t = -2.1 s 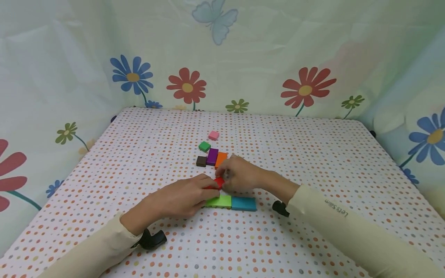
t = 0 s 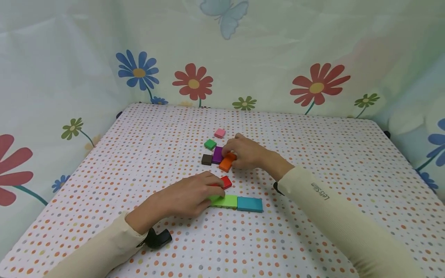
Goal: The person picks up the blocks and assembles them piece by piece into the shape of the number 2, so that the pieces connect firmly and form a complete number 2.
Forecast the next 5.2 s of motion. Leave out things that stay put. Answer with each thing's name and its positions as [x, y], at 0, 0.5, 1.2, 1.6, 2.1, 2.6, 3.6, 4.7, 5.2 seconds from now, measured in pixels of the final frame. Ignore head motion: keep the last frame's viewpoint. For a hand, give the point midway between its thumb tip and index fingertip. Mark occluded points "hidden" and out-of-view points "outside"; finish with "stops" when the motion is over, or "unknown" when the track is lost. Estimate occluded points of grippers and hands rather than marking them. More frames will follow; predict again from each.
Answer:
orange rectangular block: [227, 162] [227, 162] [228, 160] [229, 159] [231, 163] [233, 165] [237, 168] [238, 175] [238, 175]
right hand: [238, 161] [238, 162] [238, 160] [240, 160] [242, 165] [245, 166] [248, 170] [249, 174] [249, 175]

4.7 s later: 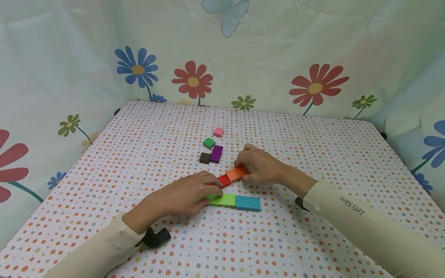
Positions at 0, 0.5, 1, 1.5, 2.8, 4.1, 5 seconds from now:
right hand: [247, 173] [248, 175] [247, 175] [247, 174] [248, 163] [252, 157] [250, 161]

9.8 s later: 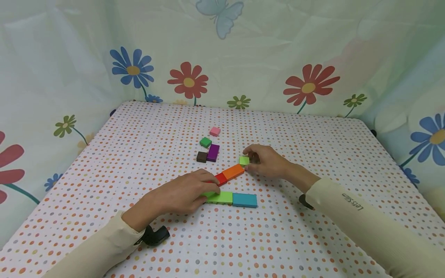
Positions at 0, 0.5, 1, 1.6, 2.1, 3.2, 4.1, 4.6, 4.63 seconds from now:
right hand: [253, 162] [254, 163] [255, 164] [247, 153] [234, 149] [223, 134] [227, 128] [228, 134] [228, 134]

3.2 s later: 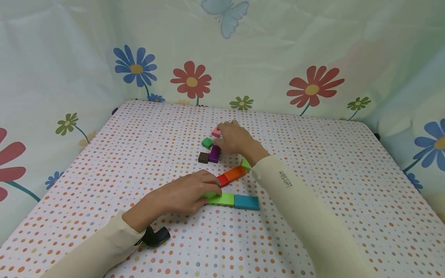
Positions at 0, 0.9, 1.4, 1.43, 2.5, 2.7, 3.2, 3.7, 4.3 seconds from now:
small pink square block: [216, 133] [216, 132] [216, 131] [216, 131] [220, 128] [223, 128] [230, 128] [237, 131] [242, 141]
right hand: [226, 135] [229, 129] [230, 135] [230, 135] [232, 133] [236, 133] [244, 134] [250, 135] [255, 144]

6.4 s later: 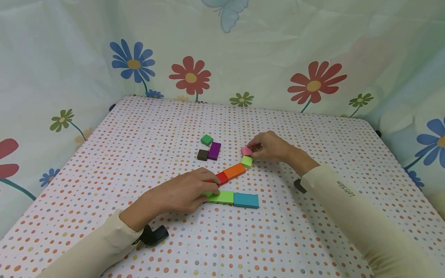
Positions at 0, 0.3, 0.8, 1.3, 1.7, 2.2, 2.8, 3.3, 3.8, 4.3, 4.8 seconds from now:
left hand: [223, 198] [222, 198] [222, 198] [222, 198] [222, 198] [223, 199] [223, 199] [226, 188] [215, 157] stops
right hand: [259, 153] [259, 153] [262, 151] [258, 166] [248, 184] stops

